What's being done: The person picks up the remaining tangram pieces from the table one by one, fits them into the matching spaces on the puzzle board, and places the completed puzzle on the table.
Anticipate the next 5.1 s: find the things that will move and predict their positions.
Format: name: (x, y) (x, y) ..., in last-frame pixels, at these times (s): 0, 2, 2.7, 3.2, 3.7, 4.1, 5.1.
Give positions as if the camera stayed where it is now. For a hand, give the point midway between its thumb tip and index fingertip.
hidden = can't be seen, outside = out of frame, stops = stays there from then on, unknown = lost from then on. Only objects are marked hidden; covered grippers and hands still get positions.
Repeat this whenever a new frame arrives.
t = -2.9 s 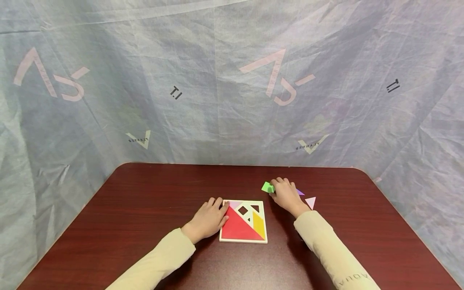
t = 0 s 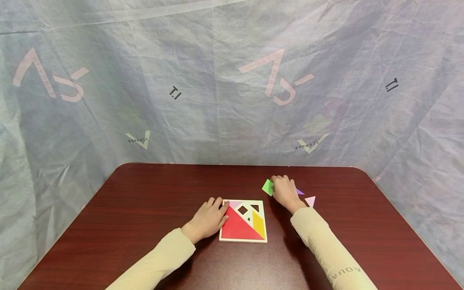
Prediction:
green square tangram piece: (269, 188) (260, 196) (254, 200) (250, 203) (245, 206) (243, 208) (242, 208)
right hand: (273, 185) (265, 192) (259, 196) (253, 201) (248, 204) (246, 205) (247, 209)

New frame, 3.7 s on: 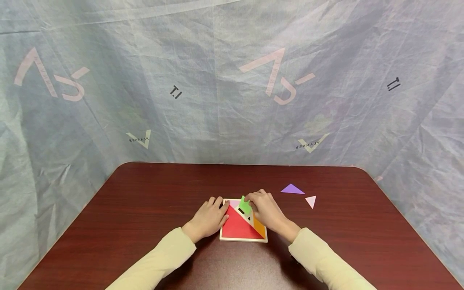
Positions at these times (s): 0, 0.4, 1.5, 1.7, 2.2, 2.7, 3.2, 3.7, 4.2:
right hand: (248, 203) (246, 204) (247, 208) (247, 209) (248, 210) (249, 212) (249, 212) (253, 207) (265, 203)

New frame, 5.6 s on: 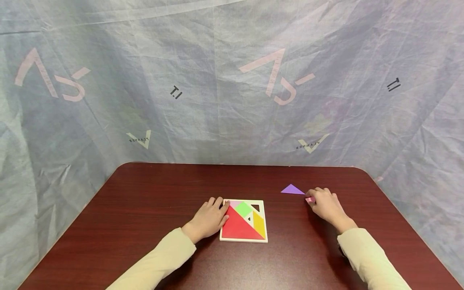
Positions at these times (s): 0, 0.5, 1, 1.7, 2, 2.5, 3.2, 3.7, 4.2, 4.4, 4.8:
small pink triangle tangram piece: (310, 200) (311, 201) (311, 201) (311, 201) (311, 201) (311, 201) (310, 201) (310, 201) (306, 200) (304, 200) (298, 201)
right hand: (310, 200) (315, 200) (313, 202) (313, 201) (313, 200) (311, 200) (311, 200) (311, 197) (308, 195) (306, 195) (300, 196)

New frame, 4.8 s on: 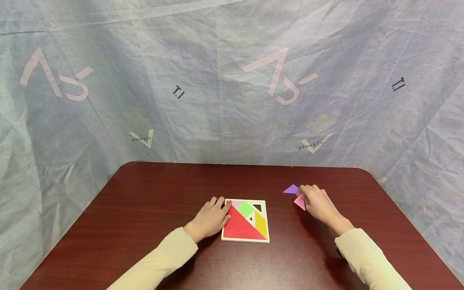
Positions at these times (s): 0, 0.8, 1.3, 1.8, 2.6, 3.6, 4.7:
small pink triangle tangram piece: (300, 201) (286, 205) (275, 208) (265, 210) (255, 214) (251, 217) (251, 217)
right hand: (303, 196) (287, 199) (276, 202) (266, 205) (255, 210) (251, 212) (252, 216)

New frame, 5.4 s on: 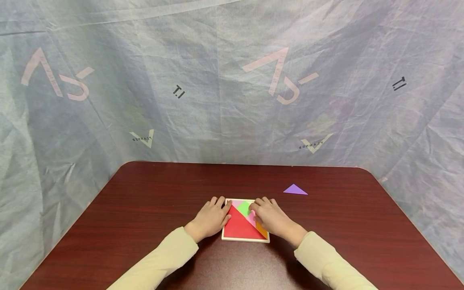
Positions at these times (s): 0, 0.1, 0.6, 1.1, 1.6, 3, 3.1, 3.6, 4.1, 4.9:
right hand: (253, 217) (253, 216) (255, 214) (265, 206) (280, 199) (294, 190) stops

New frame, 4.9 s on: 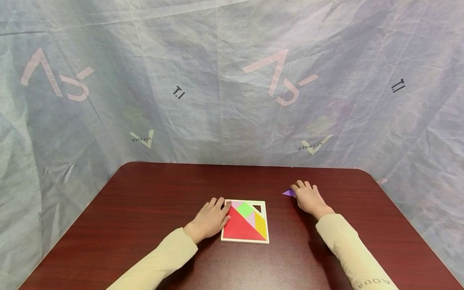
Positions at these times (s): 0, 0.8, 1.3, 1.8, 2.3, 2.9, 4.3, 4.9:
purple triangle tangram piece: (292, 193) (290, 191) (291, 191) (292, 190) (292, 191) (289, 190) (270, 196) (261, 200)
right hand: (294, 192) (292, 191) (293, 192) (296, 193) (295, 192) (292, 193) (275, 199) (267, 202)

